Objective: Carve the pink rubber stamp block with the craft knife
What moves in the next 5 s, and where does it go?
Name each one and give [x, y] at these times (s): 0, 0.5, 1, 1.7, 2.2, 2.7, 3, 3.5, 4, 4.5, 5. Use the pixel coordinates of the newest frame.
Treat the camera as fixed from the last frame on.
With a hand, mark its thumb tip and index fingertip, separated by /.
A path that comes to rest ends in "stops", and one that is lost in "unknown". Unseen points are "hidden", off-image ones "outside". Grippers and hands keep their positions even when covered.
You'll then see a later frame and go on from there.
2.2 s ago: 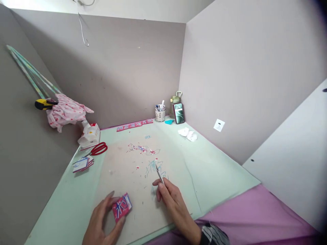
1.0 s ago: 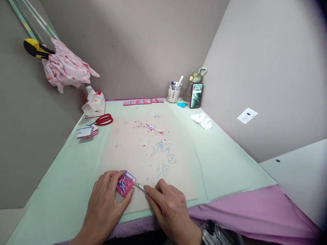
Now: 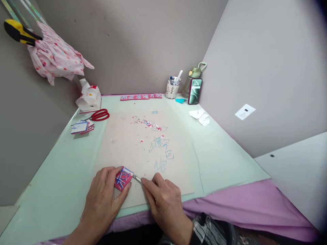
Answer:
silver craft knife: [140, 180] [140, 179] [140, 178] [141, 178] [142, 183] [149, 177] [144, 183] [143, 183] stops
right hand: [147, 184]/[141, 181] [147, 183]/[142, 179] [146, 182]/[141, 179] [147, 182]/[142, 179] [147, 186]/[142, 182] [156, 179]/[150, 176] [149, 186]/[145, 184] [147, 185]/[145, 184] [146, 184]/[144, 183] [150, 181]/[145, 181] [150, 181]/[143, 181]

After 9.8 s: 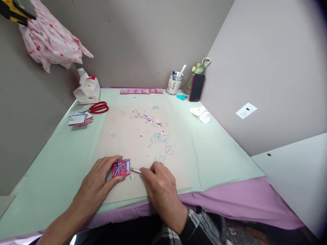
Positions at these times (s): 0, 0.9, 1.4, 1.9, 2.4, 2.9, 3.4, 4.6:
right hand: [146, 173]/[141, 173] [147, 173]/[142, 173] [148, 172]/[143, 172] [149, 172]/[143, 173] [148, 173]/[142, 174] [148, 172]/[143, 174] [149, 172]/[143, 173] [152, 171]/[149, 175]

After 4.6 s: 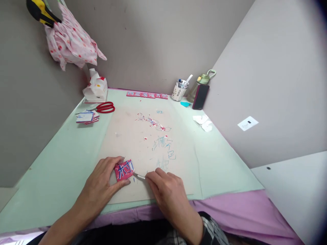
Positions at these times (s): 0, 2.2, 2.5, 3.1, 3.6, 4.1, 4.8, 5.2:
pink rubber stamp block: [124, 170] [122, 171] [122, 171] [127, 171] [126, 170] [132, 170] [132, 173] [133, 170]
silver craft knife: [143, 178] [152, 158] [149, 162] [145, 167] [146, 162] [147, 164] [148, 166] [146, 163]
left hand: [128, 175]/[123, 160] [122, 173]/[120, 159] [120, 174]/[112, 154] [126, 175]/[123, 158] [129, 174]/[123, 158] [133, 175]/[128, 174] [128, 169]/[128, 174] [134, 171]/[132, 172]
right hand: [155, 174]/[152, 179] [143, 164]/[150, 169] [138, 169]/[148, 175] [138, 172]/[144, 179] [132, 178]/[136, 173] [134, 176]/[136, 176] [135, 176]/[137, 178] [138, 175]/[142, 174]

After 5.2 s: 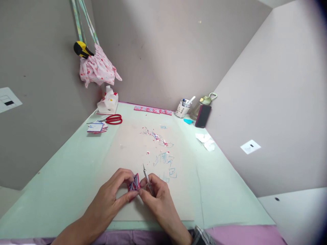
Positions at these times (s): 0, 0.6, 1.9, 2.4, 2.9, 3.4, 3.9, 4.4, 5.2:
silver craft knife: [147, 178] [145, 178] [147, 178] [151, 175] [153, 175] [152, 191] [149, 197] stops
left hand: [135, 186]/[133, 186] [134, 184]/[135, 191] [136, 180]/[137, 188] [115, 145]/[114, 147] [134, 193]/[136, 174] [131, 192]/[133, 178] stops
right hand: [138, 191]/[142, 190] [137, 192]/[140, 176] [139, 190]/[140, 173] [141, 190]/[143, 174] [144, 184]/[145, 173] [162, 199]/[153, 191] [159, 203]/[151, 196] [158, 202]/[150, 199] [157, 205]/[149, 197]

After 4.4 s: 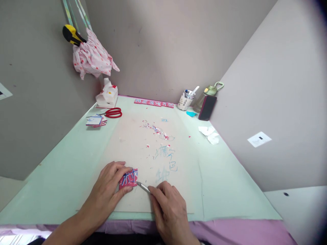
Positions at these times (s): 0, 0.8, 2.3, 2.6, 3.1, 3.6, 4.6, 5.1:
pink rubber stamp block: [128, 178] [129, 178] [128, 178] [128, 178] [128, 178] [128, 178] [134, 182] [133, 183]
silver craft knife: [146, 189] [146, 189] [146, 187] [151, 185] [147, 189] [147, 189] [155, 183] [156, 183]
left hand: [130, 183]/[133, 172] [130, 183]/[133, 172] [130, 183]/[133, 172] [129, 183]/[133, 172] [130, 183]/[133, 172] [130, 184]/[133, 172] [135, 174]/[133, 184] [135, 176]/[137, 185]
right hand: [156, 194]/[148, 191] [155, 197]/[147, 189] [157, 194]/[147, 190] [160, 192]/[153, 186] [156, 195]/[148, 191] [157, 194]/[149, 190] [164, 190]/[156, 185] [164, 190]/[156, 186]

